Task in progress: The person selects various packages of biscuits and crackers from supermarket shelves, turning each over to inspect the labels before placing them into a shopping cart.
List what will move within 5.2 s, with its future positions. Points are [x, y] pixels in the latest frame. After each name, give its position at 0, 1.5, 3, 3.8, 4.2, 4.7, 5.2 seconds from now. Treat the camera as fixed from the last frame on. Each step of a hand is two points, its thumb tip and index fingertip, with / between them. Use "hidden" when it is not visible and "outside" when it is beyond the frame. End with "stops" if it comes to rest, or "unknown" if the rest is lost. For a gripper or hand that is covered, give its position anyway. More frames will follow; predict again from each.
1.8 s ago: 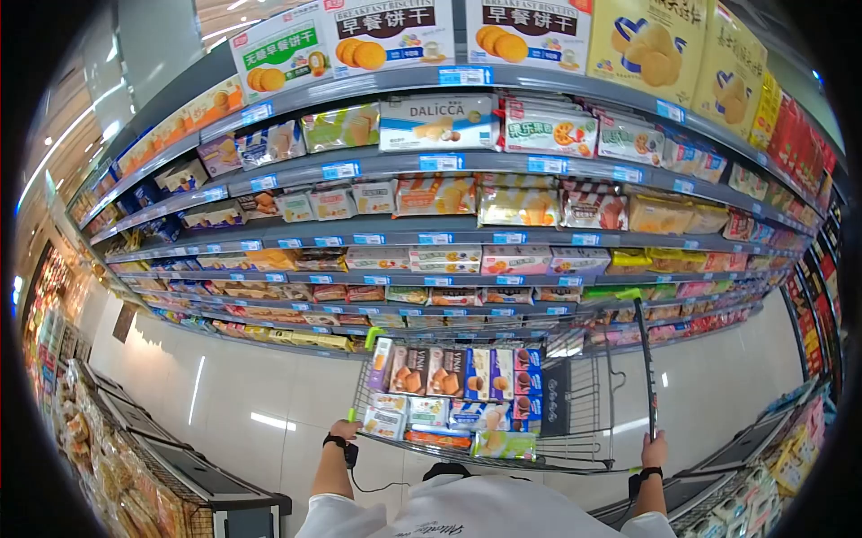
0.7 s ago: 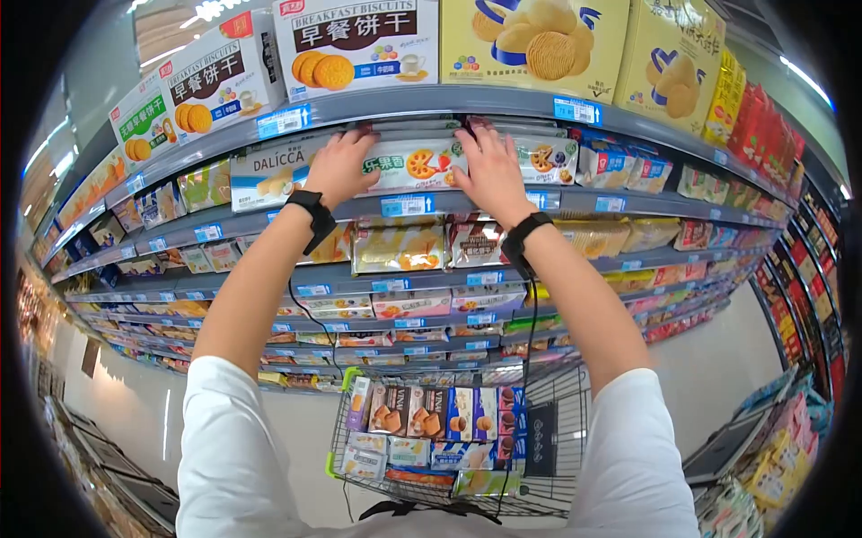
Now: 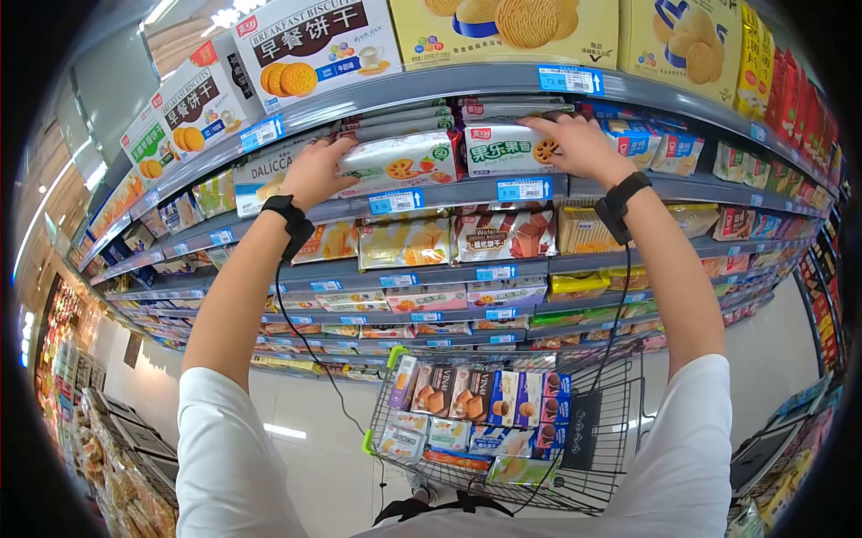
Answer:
white and red strawberry biscuit pack: [395, 163] [382, 146] [435, 477] [445, 424] [479, 470] [480, 491] [431, 467]
white and purple blueberry biscuit pack: [515, 148] [514, 128] [492, 500] [588, 415] [545, 423] [531, 437] [559, 431]
left hand: [351, 179]/[354, 145] [329, 167]/[327, 136] [380, 448]/[396, 451] [415, 418]/[434, 413] [473, 449]/[469, 412] [463, 475]/[452, 428] [403, 492]/[396, 450]
right hand: [557, 157]/[528, 124] [556, 149]/[553, 117] [496, 500]/[492, 474] [648, 446]/[642, 435] [628, 454]/[620, 434] [589, 485]/[599, 452] [591, 486]/[618, 451]

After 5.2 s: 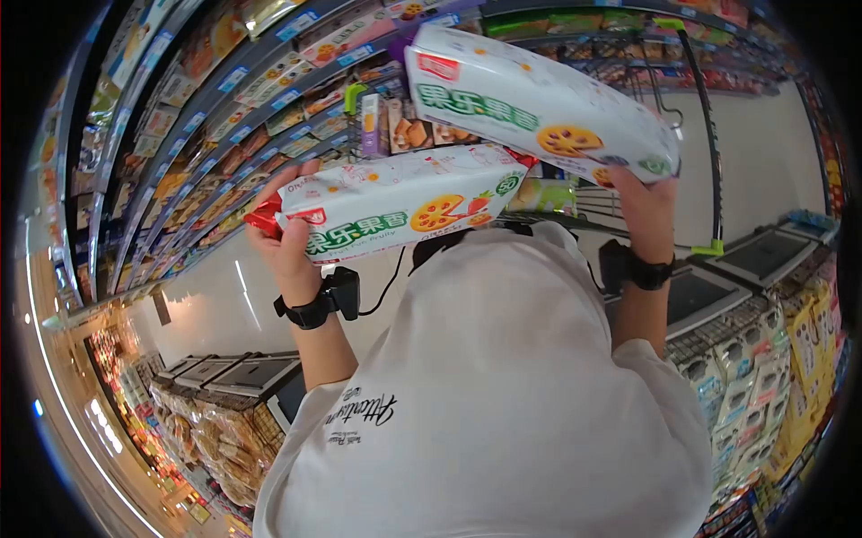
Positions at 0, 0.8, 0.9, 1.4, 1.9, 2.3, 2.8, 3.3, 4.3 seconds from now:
white and red strawberry biscuit pack: [397, 204] [337, 139] [347, 97] [475, 145] [457, 147] [467, 180] [466, 144] [375, 190] [430, 126]
white and purple blueberry biscuit pack: [539, 108] [606, 190] [595, 208] [561, 240] [550, 222] [619, 251] [605, 236] [503, 215] [491, 197]
left hand: [300, 217]/[289, 167] [171, 227]/[191, 174] [183, 199]/[201, 152] [344, 161]/[395, 141] [397, 211]/[375, 164] [429, 297]/[432, 295] [415, 216]/[406, 167] [418, 202]/[404, 167] [377, 163]/[356, 133]
right hand: [606, 169]/[633, 115] [694, 219]/[693, 174] [680, 225]/[681, 176] [653, 199]/[648, 171] [667, 183]/[651, 170] [701, 196]/[706, 167] [744, 211]/[748, 187] [604, 227]/[598, 150] [590, 181]/[573, 131]

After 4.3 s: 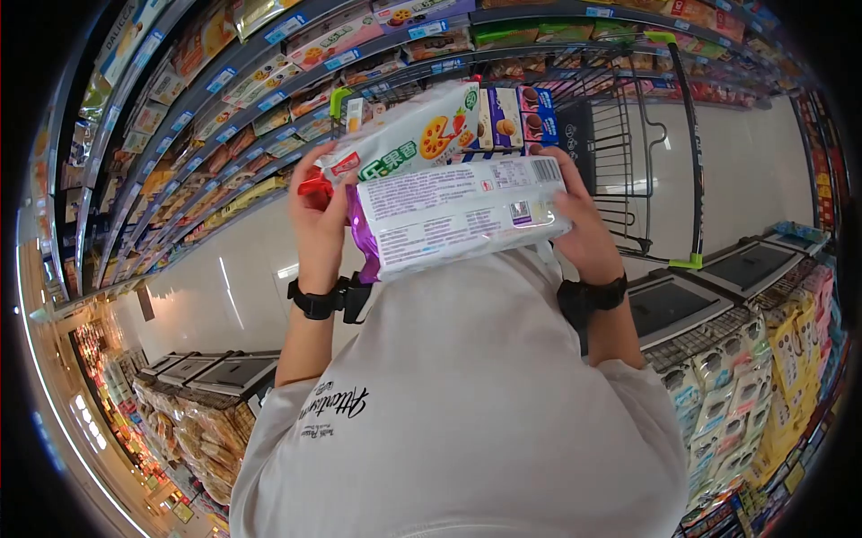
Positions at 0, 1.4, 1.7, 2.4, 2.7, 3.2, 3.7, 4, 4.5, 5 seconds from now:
white and red strawberry biscuit pack: [404, 141] [490, 195] [487, 200] [373, 147] [356, 103] [435, 130] [417, 141] [378, 140] [333, 135] [329, 168]
white and purple blueberry biscuit pack: [461, 213] hidden hidden [567, 170] [535, 190] [477, 223] [448, 226] [414, 222] [421, 235] [431, 190]
left hand: [351, 177]/[332, 146] [414, 260]/[375, 133] [404, 254]/[379, 128] [297, 177]/[297, 145] [280, 155]/[267, 128] [361, 162]/[337, 119] [357, 172]/[332, 122] [311, 183]/[317, 149] [287, 195]/[271, 145] [325, 194]/[326, 148]
right hand: [560, 199]/[547, 148] [550, 194]/[548, 141] [544, 209]/[544, 147] [647, 193]/[657, 146] [623, 196]/[627, 138] [569, 208]/[569, 135] [532, 211]/[533, 138] [491, 218]/[509, 132] [488, 274]/[518, 179] [460, 215]/[481, 142]

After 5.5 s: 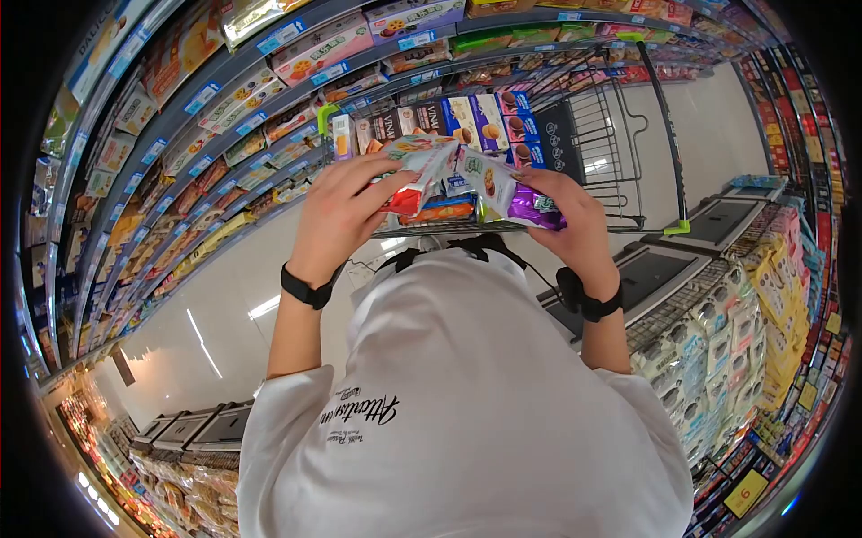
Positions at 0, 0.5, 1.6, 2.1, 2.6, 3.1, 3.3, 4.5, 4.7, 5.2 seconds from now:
white and red strawberry biscuit pack: [418, 172] [349, 172] [352, 138] [374, 133] [387, 139] [401, 145] [408, 146] [447, 193] [430, 185] [392, 183]
white and purple blueberry biscuit pack: [505, 191] [549, 186] [504, 177] [474, 201] [477, 202] [456, 210] [459, 213] [509, 191] [499, 180] [484, 155]
left hand: [380, 207]/[406, 175] [299, 211]/[279, 167] [283, 183]/[307, 156] [290, 171]/[305, 149] [308, 169]/[322, 150] [322, 167]/[331, 145] [331, 170]/[339, 148] [430, 222]/[408, 149] [423, 222]/[418, 174] [383, 174]/[381, 161]
right hand: [537, 219]/[531, 177] [599, 219]/[626, 170] [584, 179]/[560, 160] [554, 185]/[541, 163] [555, 189]/[542, 169] [538, 190]/[522, 166] [539, 190]/[525, 167] [517, 193]/[519, 163] [507, 185]/[516, 147] [492, 198]/[508, 142]

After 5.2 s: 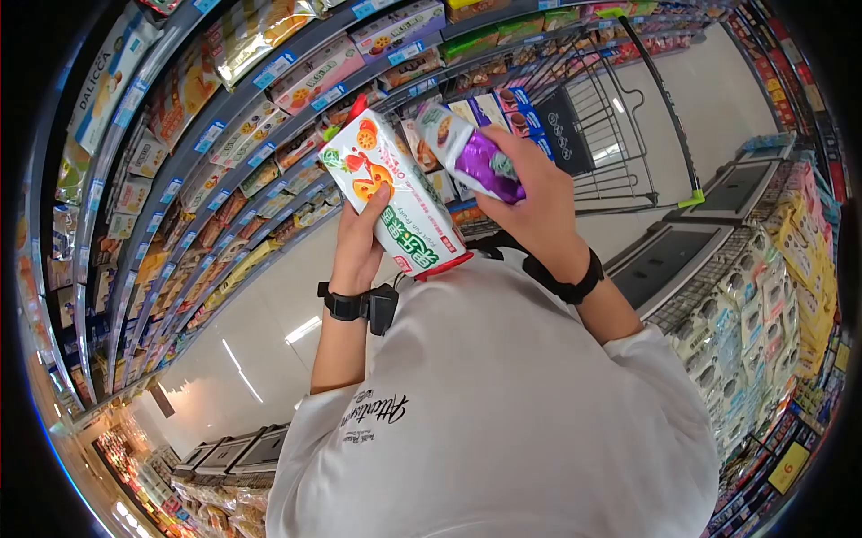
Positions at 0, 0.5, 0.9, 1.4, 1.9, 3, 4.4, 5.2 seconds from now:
white and red strawberry biscuit pack: [393, 192] [374, 111] [339, 135] [324, 200] [346, 196] [476, 180] [472, 199] [471, 213]
white and purple blueberry biscuit pack: [469, 152] [381, 190] [397, 192] [516, 158] [536, 171] [583, 154] [525, 189] [541, 190]
wire shopping cart with green corners: [525, 134] [525, 134] [525, 134] [525, 134] [525, 134] [525, 134] [525, 134] [497, 123]
left hand: [382, 185]/[381, 173] [386, 182]/[400, 170] [374, 186]/[362, 171] [308, 196]/[305, 189] [324, 203]/[318, 185] [465, 178]/[470, 172] [459, 199]/[461, 198] [361, 235]/[345, 233]
right hand: [484, 192]/[488, 136] [459, 251]/[430, 246] [443, 228]/[437, 189] [557, 166]/[551, 138] [572, 165]/[569, 141] [599, 156]/[594, 145] [546, 172]/[541, 172] [622, 155]/[619, 150]

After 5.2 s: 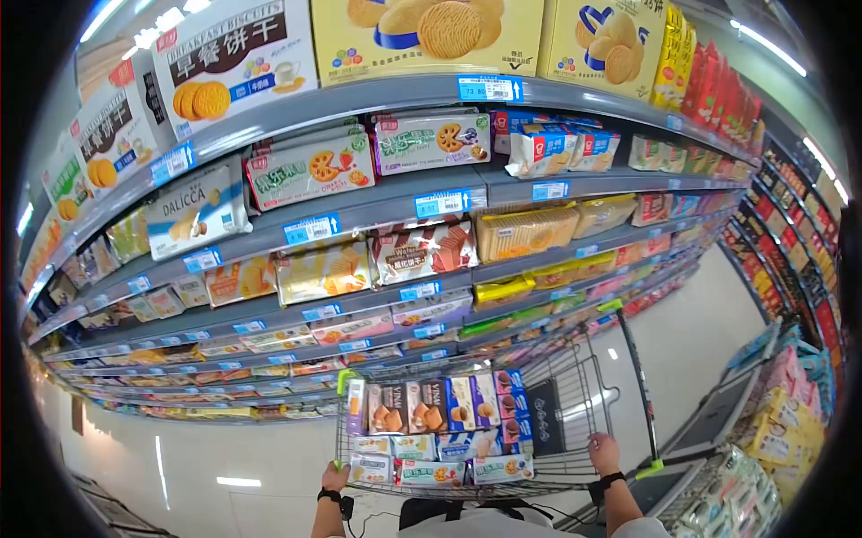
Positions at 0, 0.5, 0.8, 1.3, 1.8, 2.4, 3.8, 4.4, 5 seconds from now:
brown and white chocolate wafer pack: [424, 252] [424, 252] [424, 252] [424, 252] [421, 252] [422, 256] [593, 480] [610, 483] [599, 466]
wire shopping cart with green corners: [485, 424] [489, 431] [495, 433] [500, 427] [506, 416] stops
left hand: [344, 466]/[330, 457] [341, 476]/[337, 466] [358, 495]/[347, 491] [368, 487]/[356, 493] [387, 271]/[374, 264] [382, 259]/[372, 258] [582, 520]/[576, 491] [610, 521]/[601, 495] [571, 483]/[547, 460]
right hand: [589, 444]/[588, 439] [641, 442]/[656, 422] [660, 430]/[661, 407] [659, 397]/[658, 383] [455, 264]/[466, 245] [462, 262]/[469, 255] [655, 459]/[667, 437] [671, 464]/[677, 439] [675, 452]/[668, 423]

